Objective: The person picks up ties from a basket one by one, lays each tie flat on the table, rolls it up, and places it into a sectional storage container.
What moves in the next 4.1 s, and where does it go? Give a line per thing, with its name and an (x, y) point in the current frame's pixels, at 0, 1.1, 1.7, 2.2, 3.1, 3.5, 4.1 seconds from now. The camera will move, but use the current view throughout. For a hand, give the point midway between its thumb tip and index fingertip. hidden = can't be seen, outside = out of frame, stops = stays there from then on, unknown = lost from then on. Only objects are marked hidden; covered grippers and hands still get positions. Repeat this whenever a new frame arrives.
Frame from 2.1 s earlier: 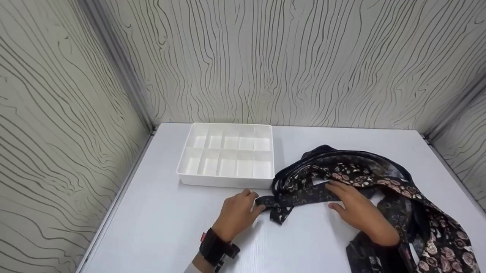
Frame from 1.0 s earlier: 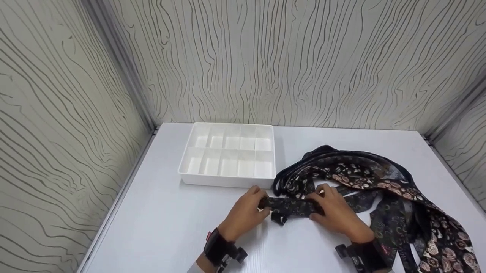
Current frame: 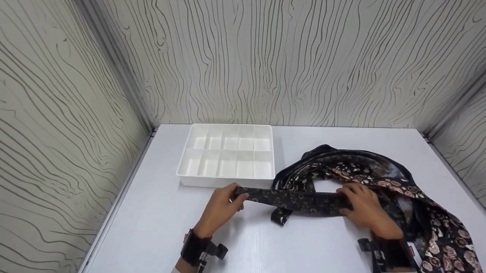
dark paisley tie: (311, 204) (309, 197) (297, 203) (298, 209) (293, 211) (293, 212) (289, 214)
left hand: (253, 204) (220, 196) (197, 189) (189, 191) (171, 200) (170, 200) (168, 209)
right hand: (343, 206) (374, 207) (370, 221) (382, 228) (370, 236) (375, 241) (387, 233)

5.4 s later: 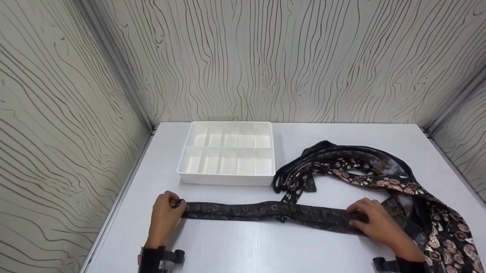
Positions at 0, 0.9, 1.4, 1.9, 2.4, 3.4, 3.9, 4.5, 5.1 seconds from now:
dark paisley tie: (292, 212) (298, 212) (299, 213) (302, 213) (333, 218) (312, 215) stops
left hand: (187, 208) (201, 209) (203, 207) (214, 209) (214, 214) (218, 218) (216, 216) (217, 216) (223, 218)
right hand: (353, 225) (353, 225) (353, 225) (350, 224) (289, 225) (250, 224) (221, 225) (223, 222) (225, 215)

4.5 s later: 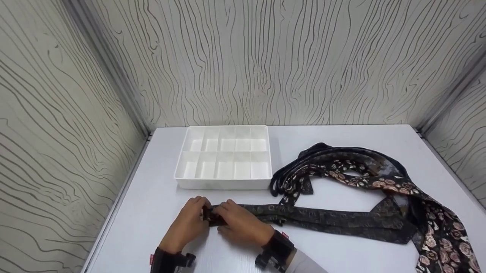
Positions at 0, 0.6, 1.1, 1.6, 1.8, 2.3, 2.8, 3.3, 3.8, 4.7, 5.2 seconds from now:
left hand: (215, 221) (221, 222) (227, 224) (232, 225) (232, 227) (234, 228) (240, 227) (243, 225) (240, 217) (250, 228) (248, 230)
right hand: (221, 227) (223, 220) (226, 222) (232, 225) (234, 227) (236, 227) (240, 226) (244, 224) (249, 219) (252, 229) (252, 229)

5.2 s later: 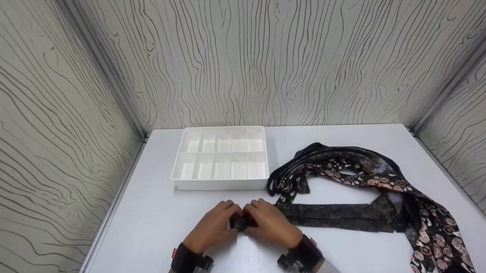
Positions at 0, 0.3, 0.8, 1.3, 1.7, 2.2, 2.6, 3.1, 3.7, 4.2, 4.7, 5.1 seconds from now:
dark paisley tie: (308, 215) (306, 214) (303, 213) (297, 210) (296, 210) (294, 208) (292, 206) (291, 206) (291, 205) (290, 205) (288, 203) (247, 220)

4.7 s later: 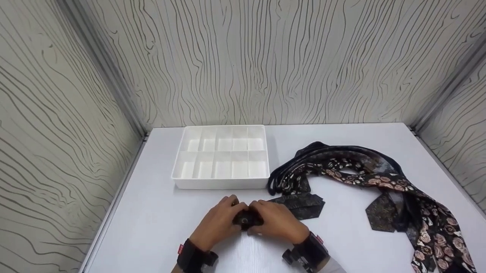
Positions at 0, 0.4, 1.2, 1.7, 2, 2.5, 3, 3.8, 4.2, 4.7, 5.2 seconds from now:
dark paisley tie: (289, 202) (247, 219) (247, 219) (250, 216) (250, 216) (250, 215) (251, 218) (252, 219) (254, 217) (254, 216) (254, 213)
left hand: (252, 224) (255, 227) (256, 228) (252, 221) (253, 221) (252, 220) (258, 225) (258, 225) (259, 223) (261, 225) (252, 210)
right hand: (255, 227) (255, 227) (256, 228) (264, 225) (256, 221) (260, 226) (259, 225) (260, 226) (261, 225) (260, 222) (266, 218)

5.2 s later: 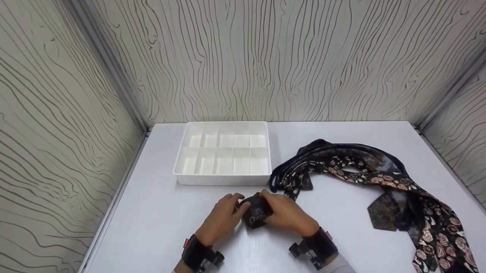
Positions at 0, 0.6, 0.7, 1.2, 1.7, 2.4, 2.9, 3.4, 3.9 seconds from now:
dark paisley tie: (255, 210) (250, 203) (249, 202) (249, 203) (247, 200) (253, 156) (261, 154) (264, 152) (265, 156)
left hand: (254, 207) (257, 204) (257, 204) (256, 210) (255, 208) (258, 162) (265, 161) (268, 160) (272, 165)
right hand: (268, 215) (261, 207) (259, 208) (260, 211) (259, 204) (274, 175) stops

